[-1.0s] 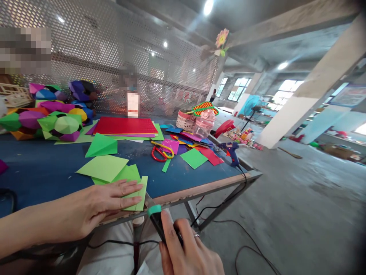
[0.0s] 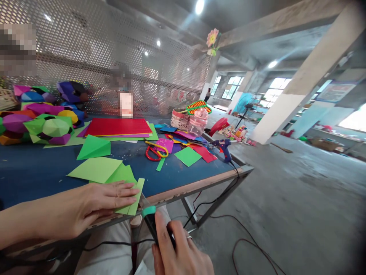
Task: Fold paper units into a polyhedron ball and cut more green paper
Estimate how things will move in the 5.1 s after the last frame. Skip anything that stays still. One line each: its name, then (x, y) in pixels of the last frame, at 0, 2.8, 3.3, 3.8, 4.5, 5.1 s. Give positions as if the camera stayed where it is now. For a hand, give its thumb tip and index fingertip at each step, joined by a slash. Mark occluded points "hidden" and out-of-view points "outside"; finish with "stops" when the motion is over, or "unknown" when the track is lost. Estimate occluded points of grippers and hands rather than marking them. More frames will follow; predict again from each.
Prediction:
black and teal utility knife: (152, 222) (166, 222) (162, 226) (159, 216) stops
light green folded paper triangle: (124, 205) (126, 193) (126, 198) (126, 204) stops
narrow light green paper strip: (137, 196) (137, 188) (139, 193) (140, 198) stops
left hand: (113, 204)/(143, 198) (115, 202)/(139, 189) unknown
right hand: (163, 238)/(157, 212) (180, 243)/(171, 216) (175, 244)/(166, 216) (169, 234)/(165, 208) stops

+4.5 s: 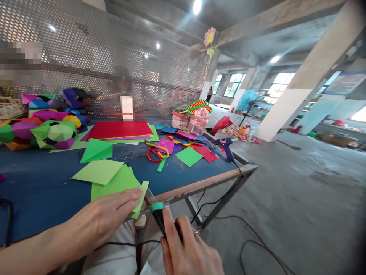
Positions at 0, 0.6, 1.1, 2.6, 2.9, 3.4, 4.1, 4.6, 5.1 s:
black and teal utility knife: (160, 217) (159, 215) (158, 210) (191, 155) (196, 162) stops
light green folded paper triangle: (127, 205) (128, 206) (127, 207) (127, 189) (134, 176) (130, 169) (109, 145) (88, 137) hidden
narrow light green paper strip: (141, 199) (141, 200) (141, 202) (142, 188) (148, 174) (152, 168) (163, 163) (168, 157) (168, 157)
left hand: (119, 210)/(145, 203) (119, 210)/(147, 203) (119, 210)/(151, 203) (120, 197)/(144, 188) (129, 175)/(144, 174) (134, 166)/(135, 170) (110, 147)/(103, 149) (91, 135)/(87, 135) unknown
right hand: (167, 233)/(166, 210) (168, 232)/(165, 208) (167, 228)/(163, 203) (182, 159)/(181, 150) (149, 178)/(146, 176) (155, 168)/(153, 168) (157, 170)/(160, 165) (103, 170)/(118, 160) (93, 182)/(114, 160)

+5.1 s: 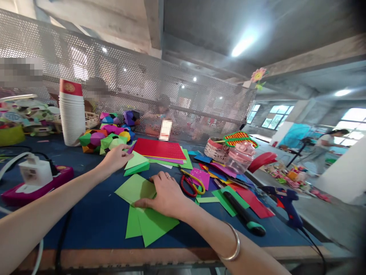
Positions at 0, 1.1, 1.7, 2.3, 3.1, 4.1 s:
creased light green paper square: (136, 190) (151, 172) (152, 170) (160, 173) (163, 168) (162, 164)
right hand: (132, 204)/(150, 182) (171, 170)/(163, 162) (158, 181)/(160, 180) (162, 173)/(170, 178) (167, 166)/(173, 172) (163, 171)/(169, 173)

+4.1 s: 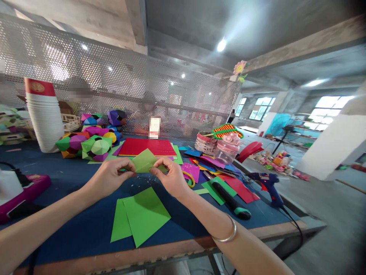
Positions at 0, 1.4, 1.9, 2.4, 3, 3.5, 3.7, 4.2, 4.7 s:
creased light green paper square: (144, 161) (158, 150) (151, 151) (151, 151) (148, 156) (145, 155) (144, 156) (141, 158) (140, 159)
left hand: (137, 172)/(133, 174) (116, 163)/(107, 168) (137, 178)/(129, 182) (129, 214)/(136, 209) (150, 167)/(149, 165) (144, 161)/(141, 160) (145, 162)/(142, 158) (144, 159)/(136, 152) (144, 160)/(139, 161)
right hand: (149, 168)/(155, 170) (167, 159)/(167, 161) (159, 162)/(161, 163) (159, 163)/(161, 164) (155, 166)/(160, 167) (156, 161)/(162, 166) (156, 160)/(163, 167) (155, 161)/(163, 168) (154, 163)/(159, 160)

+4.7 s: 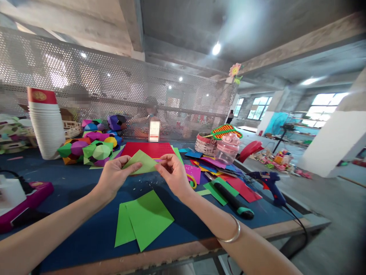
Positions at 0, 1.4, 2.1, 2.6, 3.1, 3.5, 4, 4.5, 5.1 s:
creased light green paper square: (141, 163) (142, 163) (146, 174) (153, 170) (148, 174) (148, 172) (152, 170) (144, 174) (150, 170)
left hand: (146, 164)/(140, 164) (145, 164)/(138, 163) (152, 175)/(145, 176) (156, 175)/(152, 184) (161, 181)/(152, 204) (156, 176)/(141, 195) (149, 170)/(130, 186) (159, 176)/(142, 194) (146, 162)/(123, 183)
right hand: (156, 165)/(160, 162) (158, 162)/(163, 174) (150, 171)/(156, 178) (159, 164)/(167, 175) (155, 166)/(163, 179) (155, 166)/(164, 178) (158, 162)/(168, 175) (151, 168)/(159, 181) (156, 163)/(163, 176)

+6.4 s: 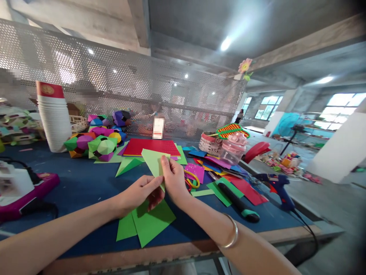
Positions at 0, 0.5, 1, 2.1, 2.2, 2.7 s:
creased light green paper square: (154, 163) (159, 158) (163, 158) (154, 167) stops
left hand: (170, 177)/(160, 201) (172, 182)/(160, 202) (170, 196)/(157, 213) (149, 164)/(142, 164) stops
right hand: (163, 156)/(168, 172) (166, 153)/(169, 168) (170, 153)/(171, 166) (158, 163)/(157, 168) (157, 164)/(155, 165) (156, 164)/(155, 164)

